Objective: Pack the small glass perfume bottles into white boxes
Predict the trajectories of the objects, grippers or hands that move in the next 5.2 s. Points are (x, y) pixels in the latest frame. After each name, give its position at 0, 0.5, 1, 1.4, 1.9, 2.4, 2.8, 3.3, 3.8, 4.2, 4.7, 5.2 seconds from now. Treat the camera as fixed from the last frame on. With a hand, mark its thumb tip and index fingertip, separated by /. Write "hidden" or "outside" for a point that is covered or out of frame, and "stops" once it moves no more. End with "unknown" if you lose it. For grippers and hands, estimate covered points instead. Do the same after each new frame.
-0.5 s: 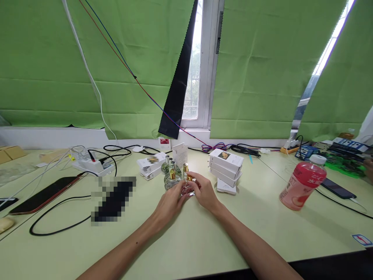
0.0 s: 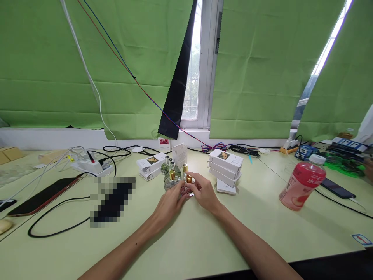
right hand: (190, 183)/(185, 174) (189, 183)/(185, 176) (190, 183)/(185, 174) (190, 183)/(185, 176) (191, 182)/(185, 174) (192, 182)/(185, 176) (189, 182)/(186, 177) (189, 183)/(186, 176) (191, 182)/(185, 177) (189, 182)/(188, 178) (188, 183)/(188, 176) (195, 180)/(193, 174)

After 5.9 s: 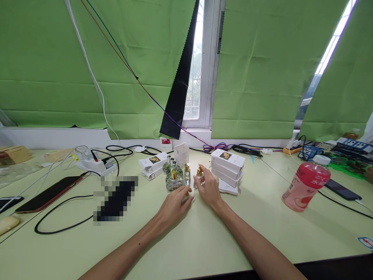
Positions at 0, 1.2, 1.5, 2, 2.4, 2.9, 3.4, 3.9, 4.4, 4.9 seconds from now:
left hand: (191, 196)/(192, 196) (170, 188)/(169, 172) (177, 188)/(171, 171) (180, 186)/(171, 171) (181, 186)/(171, 172) (182, 186)/(171, 175) (182, 186)/(172, 172) (182, 185)/(171, 172) (182, 185)/(171, 170) (182, 186)/(172, 169)
right hand: (197, 177)/(198, 165) (192, 182)/(196, 164) (190, 183)/(196, 164) (190, 184)/(194, 165) (190, 184)/(194, 165) (190, 183)/(195, 165) (192, 183)/(194, 166) (193, 183)/(195, 166) (191, 185)/(194, 167) (190, 187)/(194, 168)

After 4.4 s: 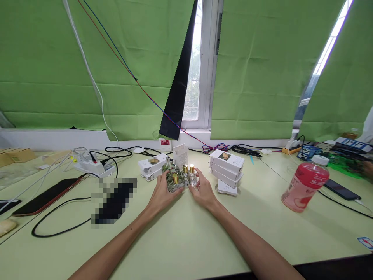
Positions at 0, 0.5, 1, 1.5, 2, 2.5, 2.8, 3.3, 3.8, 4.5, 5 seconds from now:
white perfume box with brown-gold picture: (227, 160) (227, 160) (227, 160) (227, 160) (227, 160) (227, 160) (226, 160) (226, 160) (219, 157) (190, 184) (189, 189)
left hand: (182, 186)/(170, 171) (181, 187)/(171, 170) (181, 187)/(170, 169) (180, 187)/(177, 179) (192, 205)/(190, 210) (192, 204)/(190, 211) (192, 207)/(192, 212) (189, 201)/(188, 208) (189, 199)/(186, 206) (187, 200)/(179, 174) (189, 204)/(188, 178)
right hand: (191, 186)/(194, 168) (189, 188)/(193, 169) (189, 190)/(192, 170) (189, 191)/(193, 171) (194, 179)/(195, 171) (200, 175)/(197, 169) (214, 157)/(216, 149) (215, 163)/(219, 153) (210, 158)/(215, 146) (183, 188)/(195, 162) (183, 193)/(195, 165)

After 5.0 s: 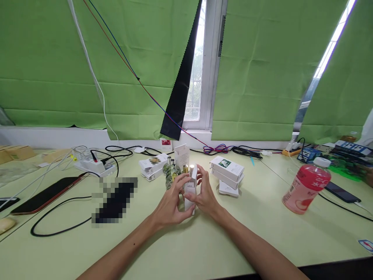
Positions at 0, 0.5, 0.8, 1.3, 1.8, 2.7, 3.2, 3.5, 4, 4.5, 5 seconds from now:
white perfume box with brown-gold picture: (191, 189) (190, 189) (190, 188) (188, 186) (191, 189) (192, 189) (190, 189) (186, 192) (184, 192) (184, 193) (181, 194)
left hand: (191, 205)/(191, 178) (190, 197)/(188, 175) (188, 192)/(183, 173) (185, 187)/(180, 170) (185, 189)/(189, 179) (181, 194)/(190, 188) (191, 199)/(186, 187) (190, 195)/(182, 189) (193, 200)/(177, 188) (189, 195)/(180, 189) (186, 193)/(177, 190)
right hand: (185, 193)/(197, 165) (201, 177)/(197, 167) (206, 173)/(199, 169) (202, 176)/(199, 173) (207, 173)/(201, 168) (204, 174)/(201, 168) (207, 178)/(203, 175) (202, 186)/(200, 180) (198, 189)/(198, 182) (202, 176)/(199, 178) (193, 182)/(197, 167)

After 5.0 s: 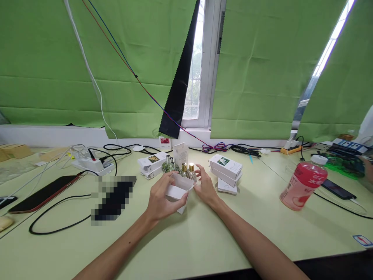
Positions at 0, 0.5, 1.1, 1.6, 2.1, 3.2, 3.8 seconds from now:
white perfume box with brown-gold picture: (180, 192) (179, 193) (178, 193) (174, 192) (172, 191) (175, 196) (182, 198)
left hand: (185, 191)/(175, 188) (182, 189)/(174, 187) (182, 188)/(174, 187) (176, 181)/(169, 183) (169, 179)/(165, 186) (170, 179)/(166, 188) (178, 186)/(176, 189)
right hand: (192, 181)/(195, 166) (198, 177)/(199, 164) (197, 177)/(199, 166) (192, 181)/(188, 175) (190, 187)/(182, 180) (192, 186)/(185, 175) (195, 186)/(188, 181)

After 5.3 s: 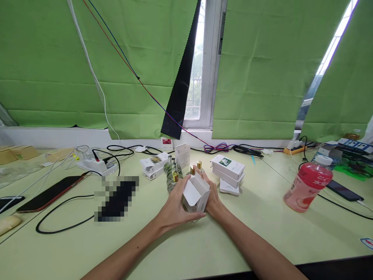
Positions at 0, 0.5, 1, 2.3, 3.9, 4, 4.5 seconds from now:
pale pink glass perfume bottle with gold cap: (199, 170) (199, 170) (199, 169) (202, 173) hidden (204, 176) (201, 178)
left hand: (200, 212)/(192, 175) (200, 207)/(190, 175) (198, 207)/(192, 176) (191, 205)/(191, 179) (193, 205)/(187, 176) stops
right hand: (194, 183)/(195, 165) (194, 182)/(194, 167) (196, 181)/(197, 164) (204, 177)/(202, 161) unknown

